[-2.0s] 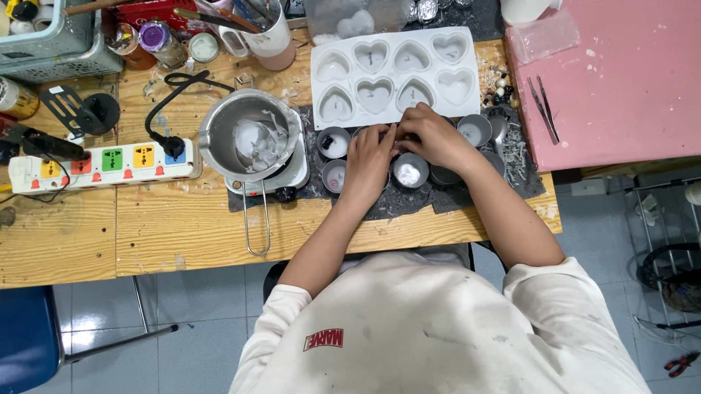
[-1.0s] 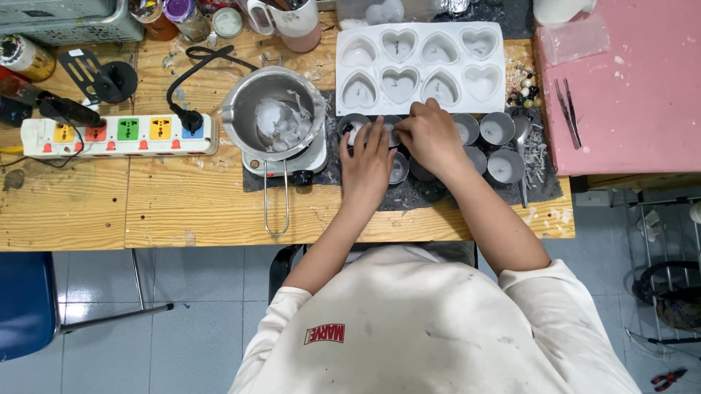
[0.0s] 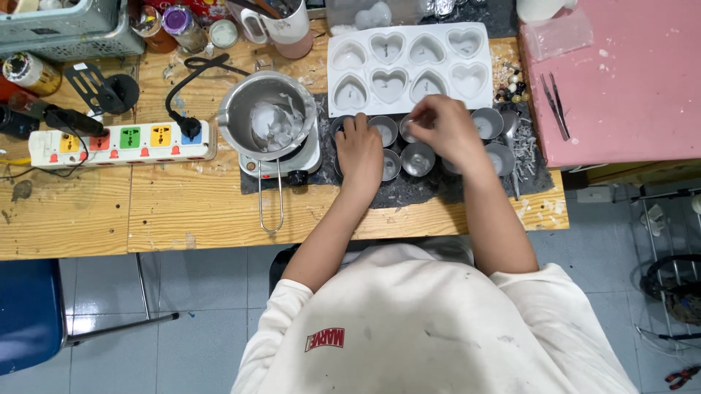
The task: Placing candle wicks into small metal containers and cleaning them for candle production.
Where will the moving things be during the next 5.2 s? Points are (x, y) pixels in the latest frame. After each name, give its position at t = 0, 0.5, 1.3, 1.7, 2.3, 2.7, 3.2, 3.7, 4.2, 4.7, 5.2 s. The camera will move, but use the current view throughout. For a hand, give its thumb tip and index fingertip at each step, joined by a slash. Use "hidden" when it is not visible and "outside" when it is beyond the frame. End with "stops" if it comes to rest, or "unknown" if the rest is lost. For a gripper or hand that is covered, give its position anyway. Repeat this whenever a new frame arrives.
small black piece: (341, 130) (341, 130) (341, 130) (341, 130) (341, 130) (341, 130) (342, 131) (343, 132) (344, 133) (345, 129) (370, 118)
left hand: (374, 143)/(371, 139) (372, 134)/(369, 124) (366, 126)/(366, 123) (379, 125)/(374, 123) (376, 146)/(374, 129) (385, 172)/(365, 142) (387, 171)/(362, 144) (387, 170)/(364, 145) (384, 173)/(365, 145) (385, 170)/(364, 144) (381, 173)/(351, 148)
right hand: (412, 128)/(416, 117) (524, 102)/(532, 92) (408, 130)/(412, 121) (405, 136)/(403, 116) (517, 99)/(530, 84) (440, 118)/(445, 101) (355, 136)/(348, 127) (350, 131)/(350, 124) (347, 132)/(352, 127) (359, 141)/(355, 131) (372, 128)/(372, 114)

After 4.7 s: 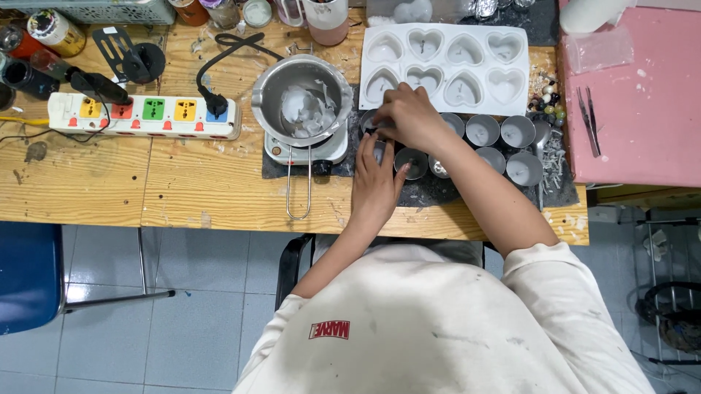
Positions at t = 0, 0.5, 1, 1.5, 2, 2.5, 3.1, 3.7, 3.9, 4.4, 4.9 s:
small black piece: (370, 123) (398, 113) hidden hidden hidden hidden hidden hidden hidden hidden hidden
left hand: (407, 167)/(388, 139) (403, 170)/(376, 141) (397, 170)/(368, 138) (387, 175)/(364, 137) (379, 172)/(366, 138) (384, 178)/(369, 138) (392, 172)/(374, 142) (409, 177)/(402, 155) (419, 183)/(415, 159) (413, 182)/(413, 160) (414, 181)/(419, 165)
right hand: (382, 136)/(379, 126) (398, 124)/(399, 110) (544, 97)/(556, 83) (378, 166)/(375, 157) (374, 167)/(381, 164) (377, 165)/(379, 156) (454, 146)/(457, 131) (461, 143)/(466, 132) (429, 166)/(429, 158) (438, 163)/(434, 154) (436, 160)/(433, 153)

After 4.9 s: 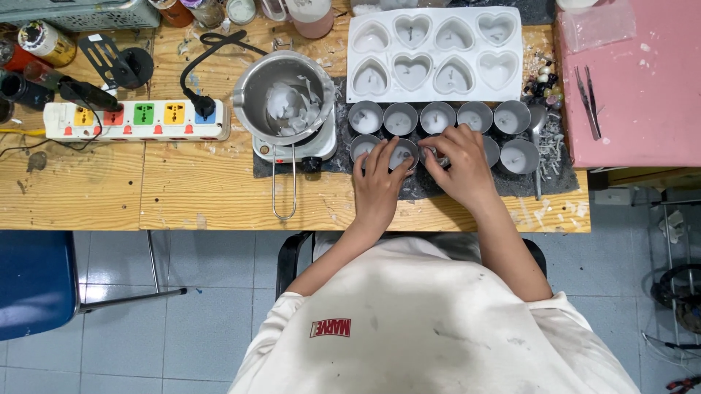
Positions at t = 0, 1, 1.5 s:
left hand: (406, 175)/(409, 159) (406, 173)/(390, 142) (407, 175)/(391, 141)
right hand: (426, 154)/(423, 146) (403, 169)/(401, 162) (408, 165)/(411, 159)

